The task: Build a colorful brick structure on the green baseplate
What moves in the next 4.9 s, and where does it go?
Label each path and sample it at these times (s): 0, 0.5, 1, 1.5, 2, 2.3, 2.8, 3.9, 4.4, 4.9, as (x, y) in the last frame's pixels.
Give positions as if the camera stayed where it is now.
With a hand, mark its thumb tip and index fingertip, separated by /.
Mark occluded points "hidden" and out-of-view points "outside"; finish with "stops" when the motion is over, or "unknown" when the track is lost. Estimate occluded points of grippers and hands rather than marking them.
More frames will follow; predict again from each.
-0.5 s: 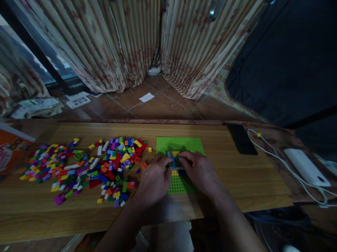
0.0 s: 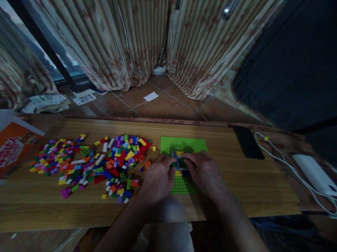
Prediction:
dark green brick: (181, 162) (179, 162) (177, 164) (174, 159) (173, 166) stops
left hand: (173, 167)/(177, 161) (172, 168)/(176, 160) (173, 170)/(176, 162) (166, 166)/(173, 160) (143, 142)/(145, 138) (130, 138)/(131, 134) (113, 135)/(113, 131) (55, 135)/(57, 134) (31, 140)/(27, 138) (21, 142)/(19, 139)
right hand: (185, 161)/(181, 159) (185, 159)/(180, 158) (182, 160)/(180, 158) (174, 163)/(175, 157) (152, 177)/(145, 170) (146, 181)/(142, 170) (153, 169)/(147, 162) (146, 163)/(143, 160) (146, 165)/(142, 163) (129, 194)/(127, 180)

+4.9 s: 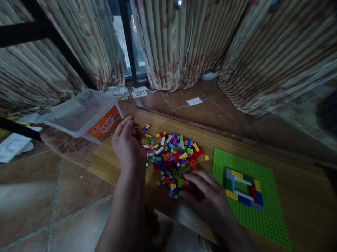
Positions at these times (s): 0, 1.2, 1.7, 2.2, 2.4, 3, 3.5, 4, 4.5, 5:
small green, orange and red brick stack: (184, 183) (184, 183) (188, 177) (189, 176) (191, 176) (220, 168) (224, 170) (236, 178) (222, 167) (223, 168)
small dark green brick: hidden hidden hidden (194, 179) (198, 178) (230, 173) (233, 175) (248, 181) (266, 181) (241, 180)
left hand: (135, 121)/(134, 119) (141, 121)/(141, 119) (146, 118)/(144, 120) (150, 120)/(150, 120) (184, 133)/(184, 131) (226, 175)/(228, 176) (239, 177)/(231, 181) (246, 183)/(243, 188) (228, 171)/(226, 174) (229, 172)/(229, 175)
right hand: (183, 190)/(184, 177) (184, 194)/(180, 191) (194, 186)/(192, 178) (196, 183)/(192, 175) (201, 181)/(199, 171) (228, 178)/(227, 170) (236, 178)/(230, 175) (254, 185)/(247, 180) (270, 182)/(265, 178) (245, 182)/(239, 178)

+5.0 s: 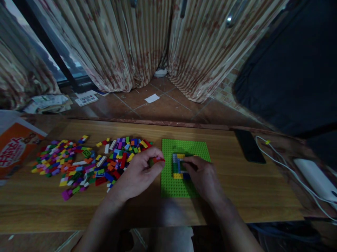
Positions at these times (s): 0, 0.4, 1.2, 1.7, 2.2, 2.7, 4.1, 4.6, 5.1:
small green, orange and red brick stack: (157, 160) (155, 161) (154, 160) (154, 160) (157, 167) hidden (144, 176) (140, 174) hidden
lime green wide brick: (87, 153) (87, 153) (87, 153) (87, 153) (87, 153) (87, 153) hidden hidden (165, 165)
left hand: (163, 162)/(164, 165) (162, 162)/(163, 164) (160, 162)/(162, 164) (160, 162)/(162, 165) (158, 172)/(161, 172) (153, 175)/(156, 177) (86, 153)/(83, 153) (98, 148)/(98, 144) (167, 168)/(166, 159)
right hand: (185, 163)/(181, 162) (183, 164)/(178, 163) (184, 163)/(180, 162) (184, 162)/(180, 163) (183, 165)/(180, 165) (161, 174)/(158, 178) (153, 177)/(154, 175) (149, 177)/(144, 179) (165, 174)/(163, 160)

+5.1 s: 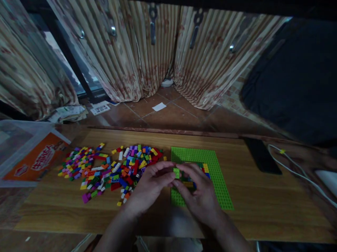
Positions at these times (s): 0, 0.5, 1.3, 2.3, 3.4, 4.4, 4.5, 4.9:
small green, orange and red brick stack: hidden hidden (162, 179) (151, 179) (162, 172) (155, 177) (156, 177) (152, 175)
lime green wide brick: (176, 173) (206, 167) (192, 171) (154, 191) stops
left hand: (179, 175)/(178, 167) (185, 166)/(183, 163) (170, 157)/(170, 151) (115, 146)/(119, 142) (167, 167)/(169, 168) (164, 174)/(166, 174) (164, 175)/(166, 175) (158, 176)/(160, 174)
right hand: (177, 181)/(175, 168) (206, 171)/(205, 165) (193, 176)/(190, 168) (159, 180)/(156, 177) (168, 173)/(167, 166) (165, 174)/(166, 172) (165, 174)/(166, 171) (158, 175)/(159, 170)

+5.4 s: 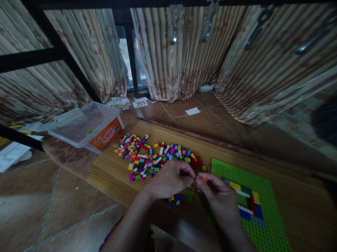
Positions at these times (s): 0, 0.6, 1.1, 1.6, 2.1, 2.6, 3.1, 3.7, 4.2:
small green, orange and red brick stack: (203, 179) (198, 172) hidden hidden hidden hidden hidden hidden hidden
left hand: (193, 183)/(197, 184) (184, 183)/(187, 187) (176, 150)/(176, 156) (170, 146)/(171, 149) (170, 146)/(172, 149) (168, 145)/(170, 149) (166, 146)/(168, 151) (168, 147)/(169, 149) (168, 163)/(173, 157)
right hand: (198, 180)/(197, 176) (200, 175)/(195, 168) (199, 164)/(196, 157) (195, 164)/(190, 161) (189, 164)/(188, 159) (183, 170)/(180, 163) (187, 164)/(183, 160) (182, 168)/(179, 164) (186, 168)/(182, 163)

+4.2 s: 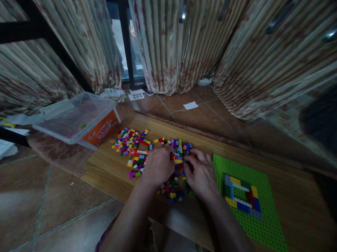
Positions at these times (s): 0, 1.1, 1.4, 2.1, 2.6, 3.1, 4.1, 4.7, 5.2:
long red brick: hidden (191, 160) (216, 170) (243, 187) (244, 188) (227, 186) (197, 183) stops
left hand: (170, 160)/(174, 153) (190, 154)/(189, 155) (215, 169)/(211, 172) (235, 184)/(238, 186) (235, 187)/(238, 189) (220, 157)/(220, 155) (184, 137)/(184, 137) (177, 134)/(176, 133) (175, 134)/(175, 133)
right hand: (187, 164)/(183, 159) (188, 162)/(186, 157) (215, 174)/(210, 169) (246, 189)/(240, 189) (250, 190)/(242, 189) (233, 191)/(228, 188) (210, 183)/(204, 179) (200, 199)/(198, 196) (197, 194)/(194, 194)

